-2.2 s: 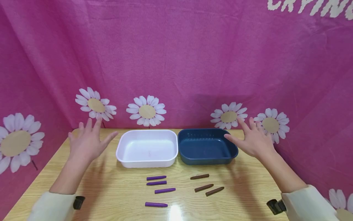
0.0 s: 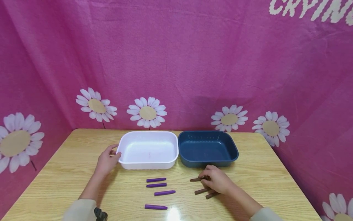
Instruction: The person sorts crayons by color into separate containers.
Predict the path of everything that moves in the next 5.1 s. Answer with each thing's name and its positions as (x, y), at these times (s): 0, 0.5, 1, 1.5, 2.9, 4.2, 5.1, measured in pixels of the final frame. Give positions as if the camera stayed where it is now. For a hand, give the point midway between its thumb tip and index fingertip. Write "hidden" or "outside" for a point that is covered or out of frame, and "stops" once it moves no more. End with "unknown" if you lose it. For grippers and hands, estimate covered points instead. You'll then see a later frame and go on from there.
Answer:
brown crayon: (199, 179) (195, 174) (186, 165) (173, 158) (156, 157) (160, 161) (160, 161)
right hand: (201, 177) (197, 172) (189, 163) (177, 157) (160, 156) (179, 154) (204, 173)

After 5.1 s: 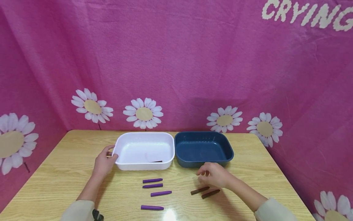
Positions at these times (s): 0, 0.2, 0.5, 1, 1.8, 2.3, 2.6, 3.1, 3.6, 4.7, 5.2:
brown crayon: (200, 190) (200, 190) (200, 190) (200, 190) (193, 179) (186, 168) (182, 163) (174, 158) (167, 155) (154, 152) (152, 155)
right hand: (200, 173) (203, 178) (206, 183) (204, 185) (198, 177) (192, 166) (187, 162) (179, 157) (174, 154) (161, 151) (160, 153)

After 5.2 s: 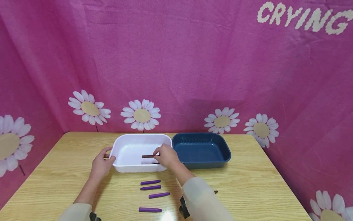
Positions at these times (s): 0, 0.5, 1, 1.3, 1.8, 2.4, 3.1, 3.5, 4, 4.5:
brown crayon: (150, 157) (156, 155) stops
brown crayon: (216, 192) (216, 192) (216, 192) (216, 192) (216, 192) (216, 192) (210, 194) (210, 194) (205, 189) (196, 181)
right hand: (157, 154) (158, 153) (162, 149) (168, 150) (180, 158) (195, 174) (208, 190) (210, 191) (206, 186) (197, 178)

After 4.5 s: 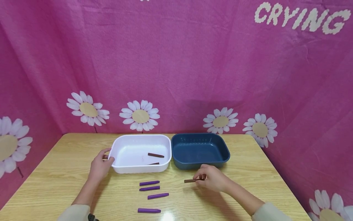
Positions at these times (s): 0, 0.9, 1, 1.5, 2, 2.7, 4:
brown crayon: (194, 180) (179, 164) (176, 164) (167, 159) (160, 157) (152, 158) (153, 157)
right hand: (196, 178) (182, 164) (180, 163) (171, 159) (164, 156) (157, 157) (154, 157)

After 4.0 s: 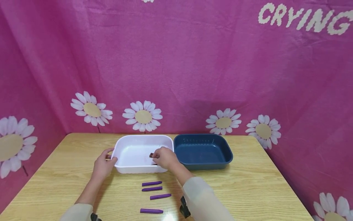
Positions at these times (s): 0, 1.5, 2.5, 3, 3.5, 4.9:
left hand: (119, 151) (120, 152) (117, 151) (126, 157) (143, 173) (157, 209)
right hand: (156, 157) (195, 141) (233, 144) (228, 148) stops

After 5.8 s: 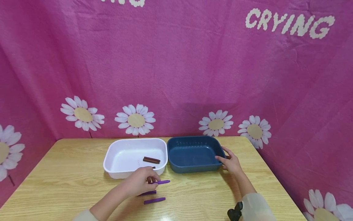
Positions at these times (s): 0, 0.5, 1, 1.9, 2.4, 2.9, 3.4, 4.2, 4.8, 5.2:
purple crayon: (160, 182) (168, 170) (176, 161) (187, 158) (192, 165) hidden hidden hidden hidden hidden
left hand: (162, 180) (170, 169) (176, 160) (188, 158) (193, 160) (192, 159) (186, 159) (170, 174) (157, 189) (154, 197)

